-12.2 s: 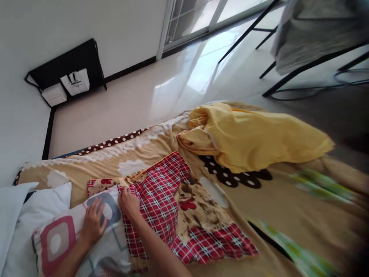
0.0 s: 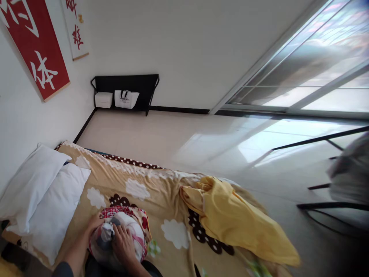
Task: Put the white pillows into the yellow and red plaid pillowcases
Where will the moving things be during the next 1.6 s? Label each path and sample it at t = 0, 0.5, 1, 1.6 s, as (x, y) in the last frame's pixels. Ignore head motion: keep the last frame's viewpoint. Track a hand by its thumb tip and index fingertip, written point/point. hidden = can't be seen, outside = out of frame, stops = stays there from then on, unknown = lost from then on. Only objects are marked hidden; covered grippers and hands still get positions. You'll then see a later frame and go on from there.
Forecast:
white pillow with pink and gray squares: (118, 239) (120, 241) (121, 240) (119, 231)
red plaid pillowcase with puppy print: hidden hidden (122, 213) (115, 205)
right hand: (117, 242)/(112, 225) (123, 248)/(114, 232) (123, 250)/(116, 234) (121, 235)/(115, 223)

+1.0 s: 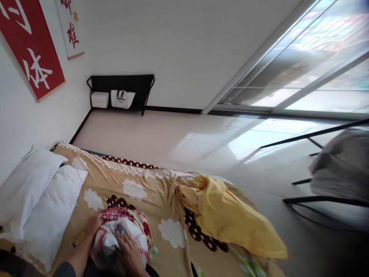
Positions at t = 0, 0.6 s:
white pillow with pink and gray squares: (119, 243) (118, 234)
red plaid pillowcase with puppy print: (120, 215) (113, 207)
left hand: (105, 216)/(104, 216) (100, 208)/(100, 207)
right hand: (121, 254)/(115, 237) (119, 238)/(113, 225)

